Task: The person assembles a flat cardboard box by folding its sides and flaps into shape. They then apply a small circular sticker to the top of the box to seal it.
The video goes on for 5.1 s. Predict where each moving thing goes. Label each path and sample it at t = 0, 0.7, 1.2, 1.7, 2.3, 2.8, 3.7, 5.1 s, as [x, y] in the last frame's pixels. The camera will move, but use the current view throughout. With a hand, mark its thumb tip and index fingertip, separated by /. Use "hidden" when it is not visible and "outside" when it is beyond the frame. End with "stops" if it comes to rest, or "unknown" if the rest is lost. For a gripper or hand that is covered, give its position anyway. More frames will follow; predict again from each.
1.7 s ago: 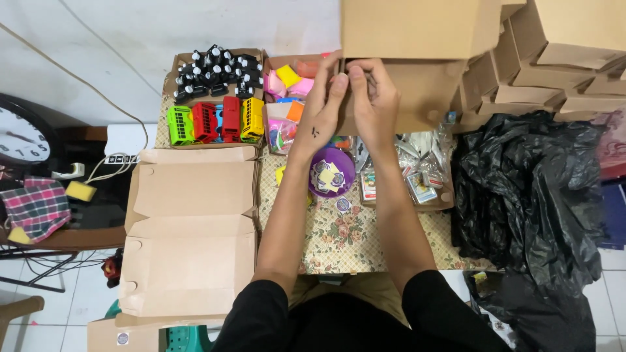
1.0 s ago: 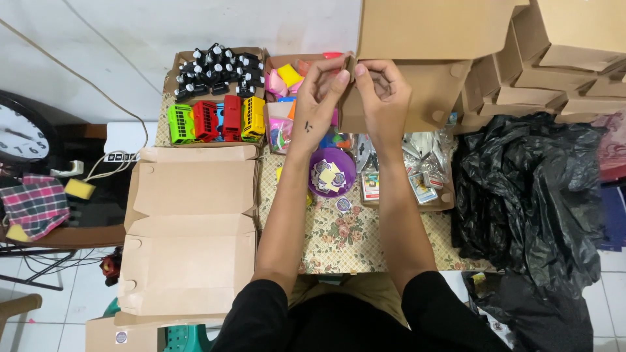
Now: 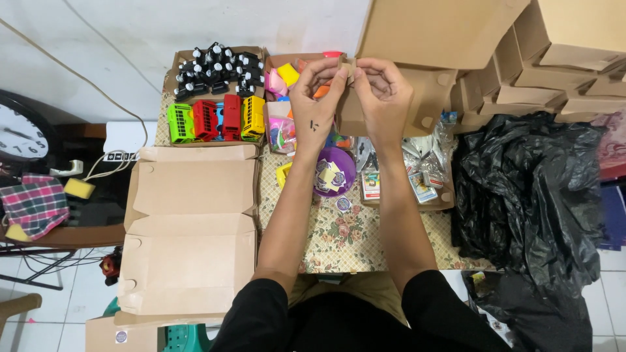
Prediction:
brown cardboard box with hinged lid: [413, 71] [414, 72] [412, 71] [415, 75] [415, 71] [413, 71] [410, 70] [392, 76]
left hand: [344, 77]/[340, 63] [343, 74]/[337, 64] [346, 75]/[342, 68] [341, 75]/[344, 69] [340, 75]/[343, 69] [347, 80]/[339, 65] [341, 77]/[341, 66] [321, 81]/[323, 61]
right hand: [356, 75]/[358, 64] [358, 73]/[359, 62] [357, 73]/[357, 63] [356, 76]/[357, 63] [356, 75]/[358, 63] [354, 77]/[355, 65] [351, 75]/[353, 62] [332, 84]/[334, 71]

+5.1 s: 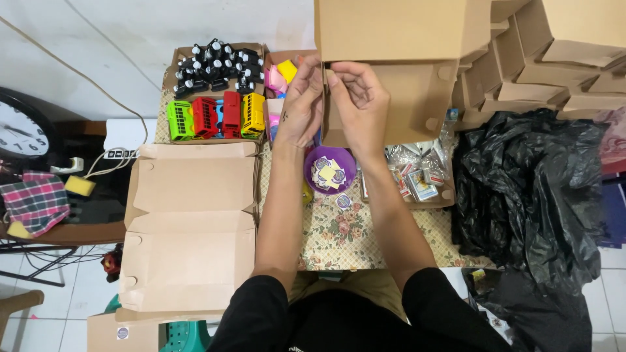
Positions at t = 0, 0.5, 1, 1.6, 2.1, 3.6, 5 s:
brown cardboard box with hinged lid: [393, 72] [386, 65] [387, 68] [391, 67] [383, 73] [332, 107] [305, 108]
left hand: [320, 78]/[322, 57] [313, 74]/[316, 57] [319, 77]/[321, 60] [316, 70]/[321, 60] [315, 82]/[316, 66] [333, 83]/[328, 45] [347, 76]/[351, 71]
right hand: [331, 81]/[333, 68] [328, 86]/[337, 77] [328, 88]/[333, 75] [327, 86]/[322, 78] [323, 91]/[327, 93] [394, 65]/[397, 38] [363, 76]/[362, 70]

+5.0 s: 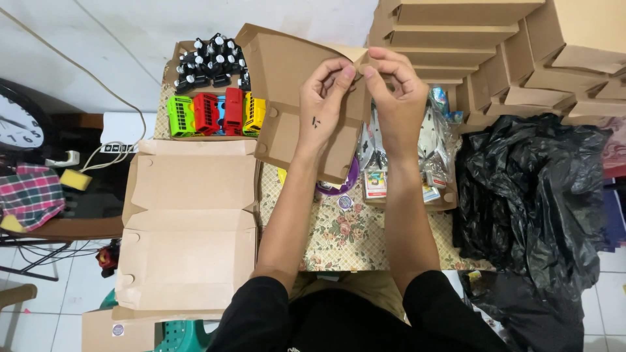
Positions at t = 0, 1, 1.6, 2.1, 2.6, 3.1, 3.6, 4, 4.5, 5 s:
brown cardboard box with hinged lid: [308, 106] [309, 108] [304, 111] [306, 111] [308, 109] [311, 111] [314, 109] [311, 104] [311, 99] [330, 101]
left hand: [352, 74]/[355, 69] [358, 78]/[362, 72] [361, 84]/[362, 71] [361, 79]/[360, 70] [356, 76]/[357, 66] [363, 83]/[364, 70] [366, 79]/[368, 73] [374, 84]/[369, 81] [377, 86]/[372, 94] [380, 97]/[386, 88]
right hand: [367, 74]/[367, 68] [370, 71]/[370, 68] [372, 82]/[373, 69] [373, 81]/[374, 75] [367, 83]/[370, 75] [374, 86]/[375, 76] [375, 85]/[378, 77] [389, 77]/[398, 42] [378, 76]/[374, 56] [405, 62]/[394, 51]

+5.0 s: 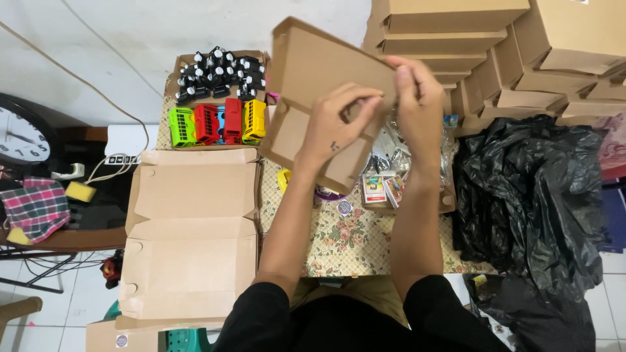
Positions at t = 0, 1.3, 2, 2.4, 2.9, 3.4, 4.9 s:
brown cardboard box with hinged lid: [327, 110] [368, 140] [385, 141] stops
left hand: [375, 104]/[381, 95] [314, 99]/[325, 65] [347, 99]/[346, 76] [339, 88]/[336, 71] [339, 85]/[335, 65] [345, 86]/[339, 70] [344, 86]/[339, 81]
right hand: [398, 70]/[387, 60] [343, 96]/[336, 52] [347, 90]/[351, 70] [359, 80]/[362, 64] [354, 82]/[363, 64] [357, 84]/[373, 61] [351, 89]/[375, 61]

